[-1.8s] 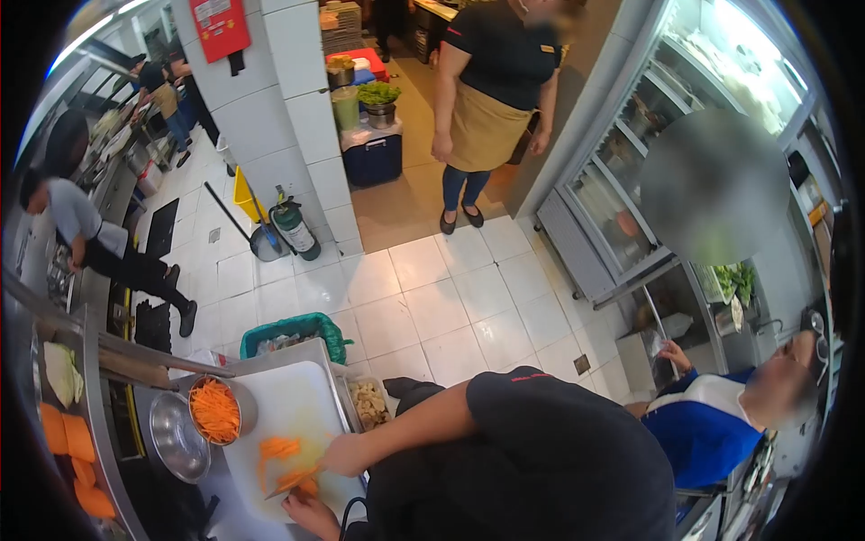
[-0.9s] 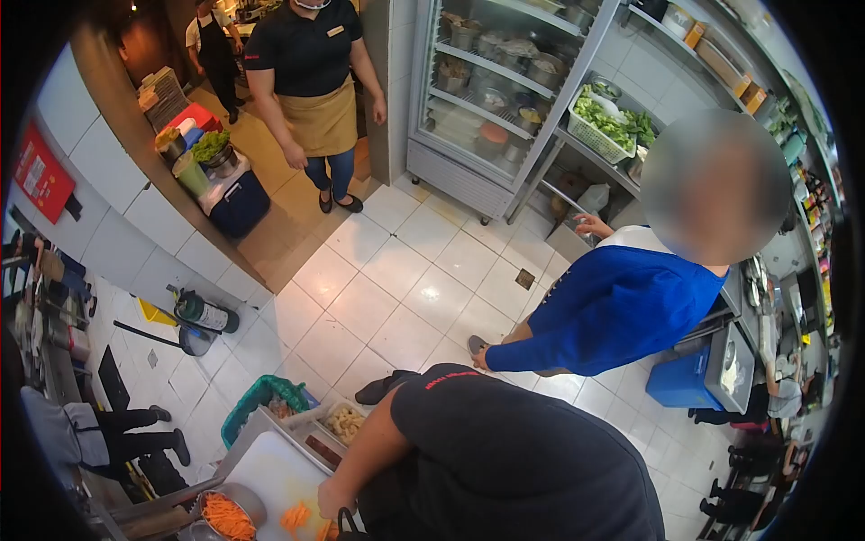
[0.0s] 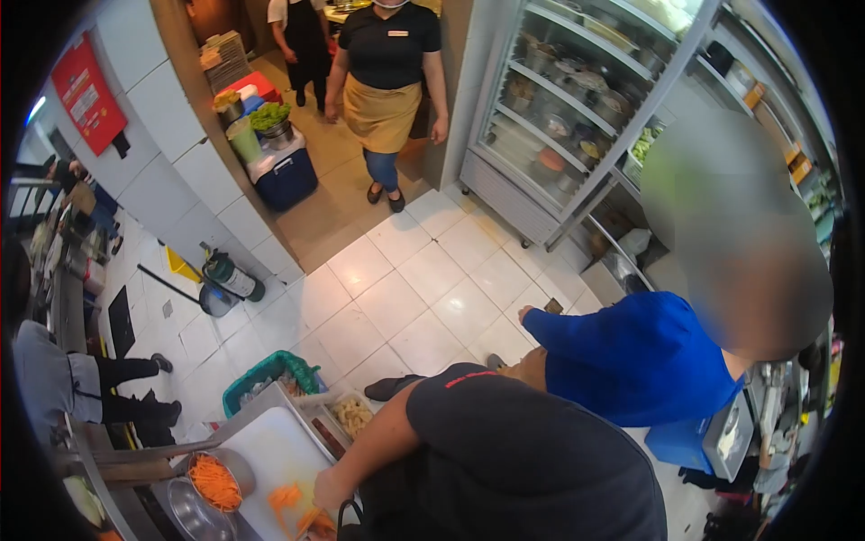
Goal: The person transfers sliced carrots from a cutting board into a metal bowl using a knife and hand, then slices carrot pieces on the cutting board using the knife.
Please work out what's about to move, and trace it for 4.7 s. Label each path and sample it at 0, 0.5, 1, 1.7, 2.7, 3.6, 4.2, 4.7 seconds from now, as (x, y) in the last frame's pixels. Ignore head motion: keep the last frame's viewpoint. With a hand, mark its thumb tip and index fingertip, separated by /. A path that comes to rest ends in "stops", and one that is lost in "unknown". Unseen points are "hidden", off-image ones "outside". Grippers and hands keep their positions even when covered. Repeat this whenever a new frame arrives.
large kitchen knife: (320, 511) (321, 510) (293, 498) (223, 466) (235, 435) (312, 502) (314, 518) (304, 528)
bunch of carrot strips: (284, 496) (284, 496) (284, 496) (213, 479) (213, 474) hidden hidden hidden
left hand: (312, 510)/(303, 508) (318, 521)/(310, 521) (320, 528)/(310, 525) (237, 489)/(211, 487) (245, 481)/(205, 475) (315, 526)/(309, 526) stops
right hand: (343, 500)/(331, 496) (346, 496)/(334, 491) (322, 479)/(304, 477) (242, 432)/(235, 434) (250, 382)/(239, 387) (343, 480)/(327, 479) (340, 497)/(330, 490) (329, 509)/(319, 503)

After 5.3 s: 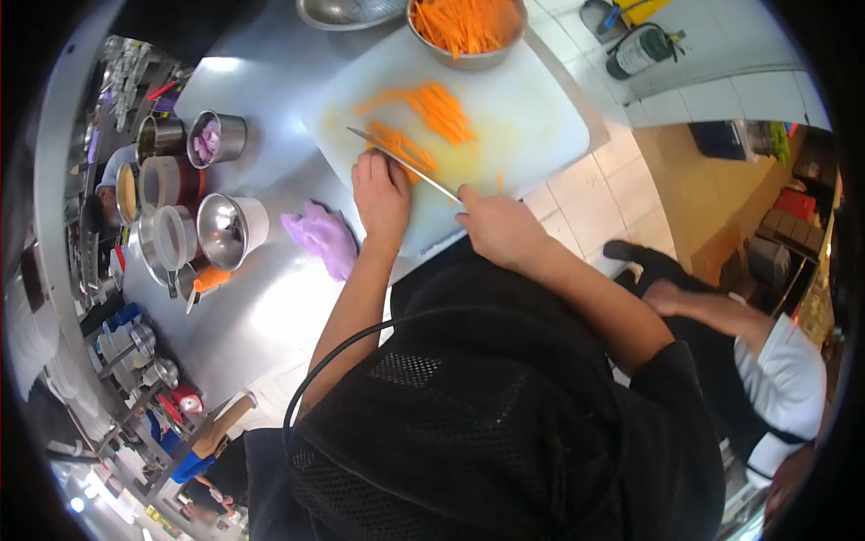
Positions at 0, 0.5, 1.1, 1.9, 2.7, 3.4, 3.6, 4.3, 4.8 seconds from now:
large kitchen knife: (411, 168) (470, 154) (470, 137) (470, 137) (446, 155) (461, 172) (470, 181) (521, 95) (510, 64)
stack of carrot slices: (403, 158) (394, 171) (394, 171) (418, 164) (372, 183) (370, 187) (369, 188) (390, 175) (390, 175)
small bunch of carrot strips: hidden hidden hidden (439, 104) (439, 104) (439, 104) (439, 104) (435, 115) (466, 26)
left hand: (393, 159)/(388, 151) (363, 138)/(359, 138) (337, 146)/(328, 134) (399, 146)/(400, 134) (414, 155)/(419, 156) (416, 154)/(419, 155) (418, 162)/(421, 162) (432, 161)/(428, 141) (434, 82)/(420, 50)
right hand: (462, 216)/(470, 200) (507, 196)/(509, 168) (514, 183)/(522, 173) (507, 189)/(517, 174) (493, 203)/(505, 188) (511, 217)/(521, 193) (519, 234)/(529, 216) (554, 138)/(559, 119) (570, 113)/(579, 98)

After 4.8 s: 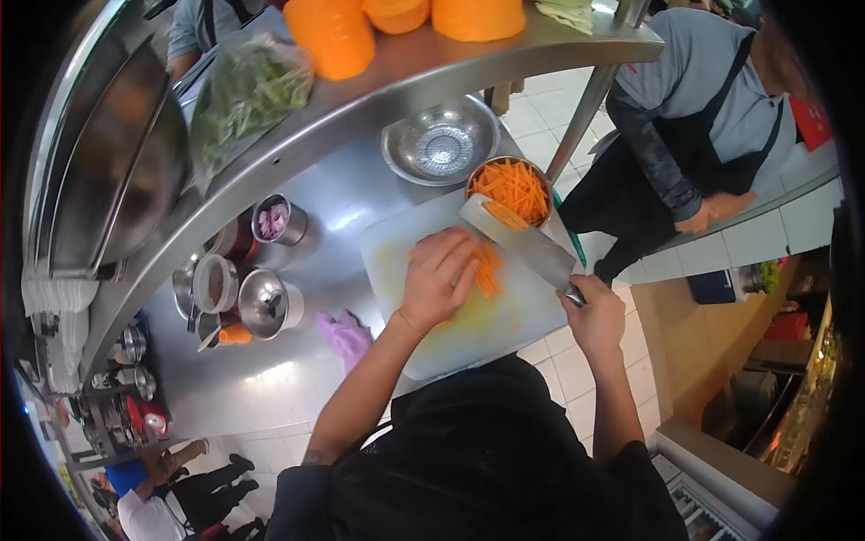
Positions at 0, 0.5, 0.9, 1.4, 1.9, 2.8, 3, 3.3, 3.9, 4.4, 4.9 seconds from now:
large kitchen knife: (530, 249) (540, 250) (491, 302) (475, 305) stops
stack of carrot slices: (418, 311) (418, 311) (429, 310) (441, 313) (445, 307) stops
small bunch of carrot strips: (506, 215) (511, 191) hidden hidden hidden hidden hidden hidden hidden hidden hidden
left hand: (475, 261)/(472, 235) (517, 235)/(516, 180) (408, 305)/(402, 288) (443, 336)/(429, 297) (427, 325)/(431, 301) (444, 332)/(439, 298) (446, 336)/(439, 300) (447, 329)/(442, 298) stops
right hand: (565, 292)/(574, 280) (583, 286)/(586, 270) (516, 350)/(523, 338) (504, 343)/(506, 325) stops

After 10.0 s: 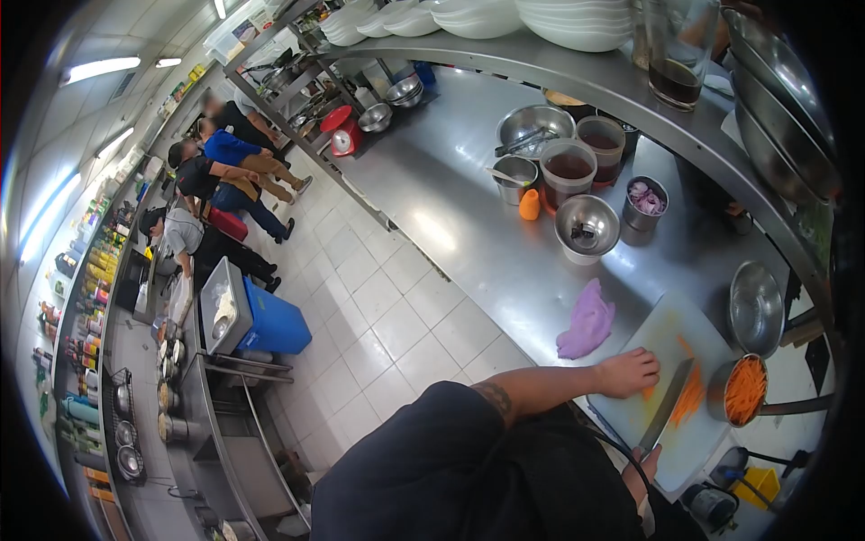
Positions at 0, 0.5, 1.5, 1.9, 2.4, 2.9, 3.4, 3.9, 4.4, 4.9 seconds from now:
large kitchen knife: (662, 413) (663, 412) (663, 412) (663, 412) (664, 411) (664, 412) (663, 413) (661, 417) (654, 409) (653, 395)
right hand: (641, 448)/(658, 440) (641, 448)/(659, 440) (641, 448)/(660, 439) (640, 449)/(660, 441) (640, 448)/(659, 441) (641, 448)/(659, 441) (641, 448)/(661, 441) (633, 450)/(650, 442) (632, 448)/(643, 445) (633, 426)/(642, 426)

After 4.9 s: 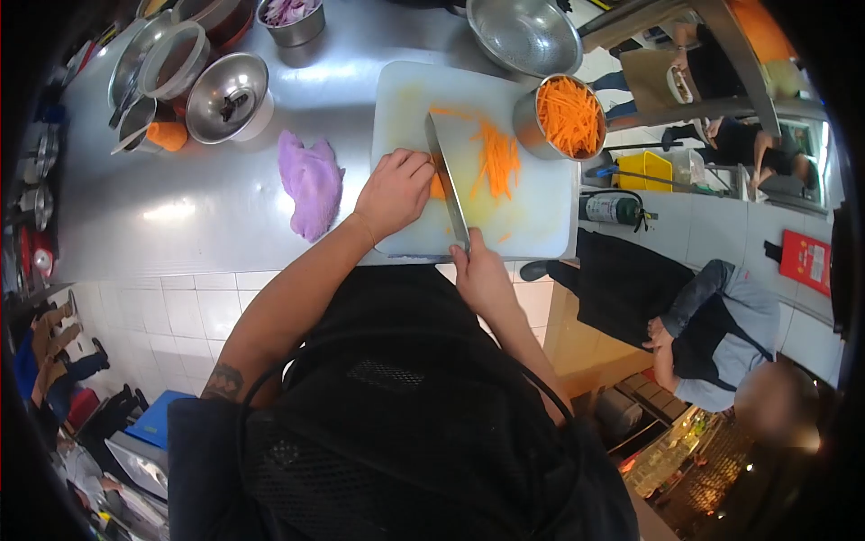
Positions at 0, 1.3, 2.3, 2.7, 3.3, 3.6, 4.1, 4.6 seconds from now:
large kitchen knife: (450, 192) (456, 180) (439, 178) (437, 182) (438, 200) (431, 164) (432, 184) (452, 185)
stack of carrot slices: (437, 184) (432, 184) (426, 182) (422, 182) stops
left hand: (426, 180)/(430, 168) (422, 179)/(430, 166) (415, 168)/(424, 166) (414, 168)/(422, 165) stops
right hand: (455, 242)/(467, 231) (457, 237)/(465, 230) (439, 232)/(455, 227) (435, 238)/(449, 231) (440, 265)/(459, 251) (438, 217)/(454, 212) (432, 242)/(451, 230) (450, 241)/(462, 237)

